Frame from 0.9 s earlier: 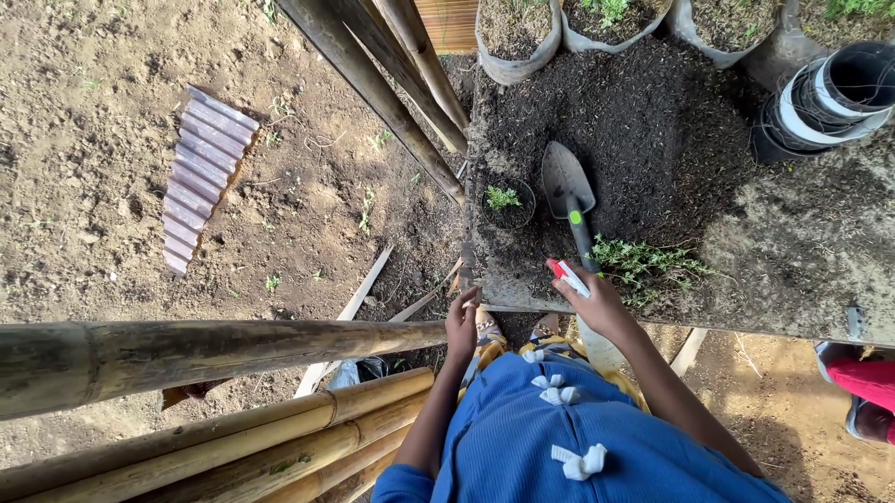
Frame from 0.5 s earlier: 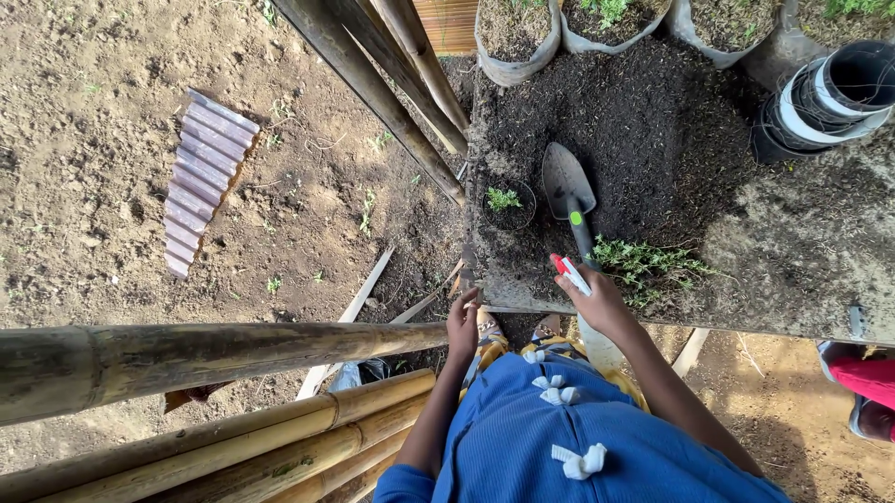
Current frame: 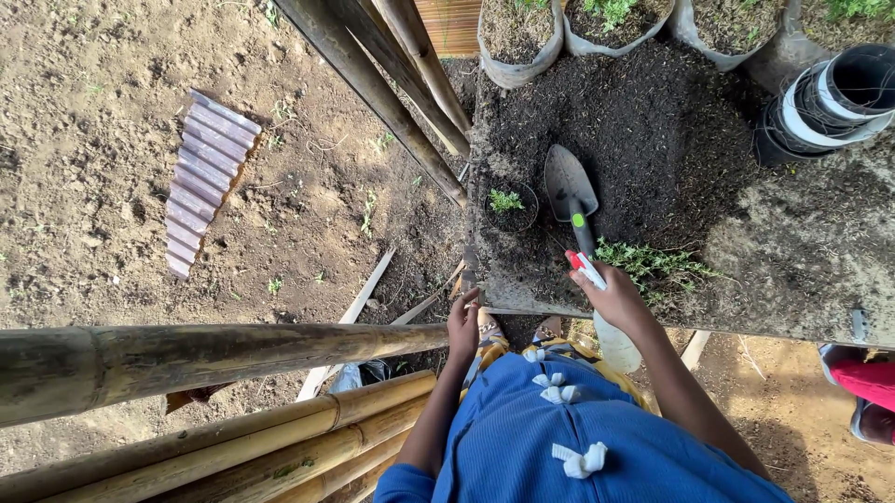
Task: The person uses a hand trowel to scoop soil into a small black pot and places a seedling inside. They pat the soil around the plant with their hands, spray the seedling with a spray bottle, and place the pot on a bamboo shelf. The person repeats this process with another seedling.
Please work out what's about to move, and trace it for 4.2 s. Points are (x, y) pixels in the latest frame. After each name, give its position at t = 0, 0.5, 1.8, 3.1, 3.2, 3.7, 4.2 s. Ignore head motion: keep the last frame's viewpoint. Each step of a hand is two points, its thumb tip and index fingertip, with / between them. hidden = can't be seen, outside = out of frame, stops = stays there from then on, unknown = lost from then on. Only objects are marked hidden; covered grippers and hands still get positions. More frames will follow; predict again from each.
white spray bottle with red trigger: (607, 313) (602, 308) (598, 315) (600, 307) (599, 308) (615, 310) (793, 234)
right hand: (570, 279)/(582, 284) (568, 273)/(578, 278) (561, 279)/(573, 288) (568, 274)/(576, 280) (569, 276)/(578, 282) (588, 275)/(595, 283) (829, 195)/(848, 183)

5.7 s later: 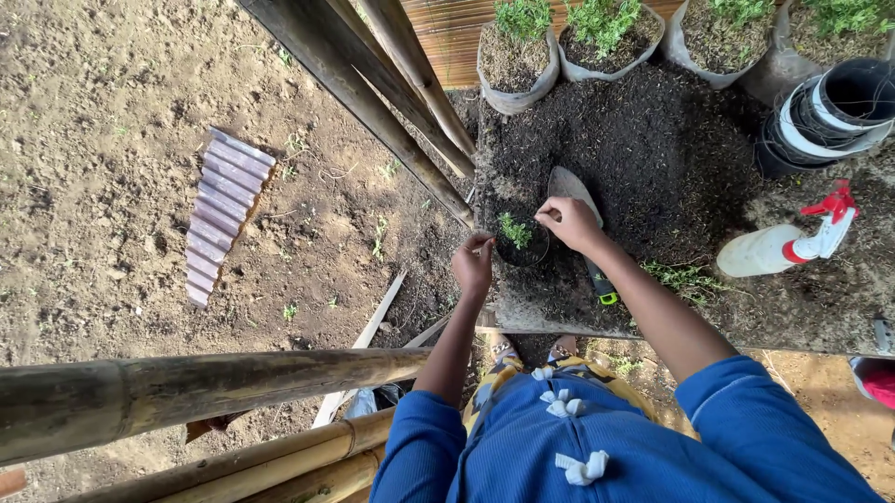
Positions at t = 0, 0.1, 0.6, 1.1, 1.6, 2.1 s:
right hand: (535, 215)/(535, 214) (530, 210)/(531, 206) (517, 199)/(507, 195) (531, 197)/(528, 185) (549, 224)/(548, 216) (550, 222)/(549, 219)

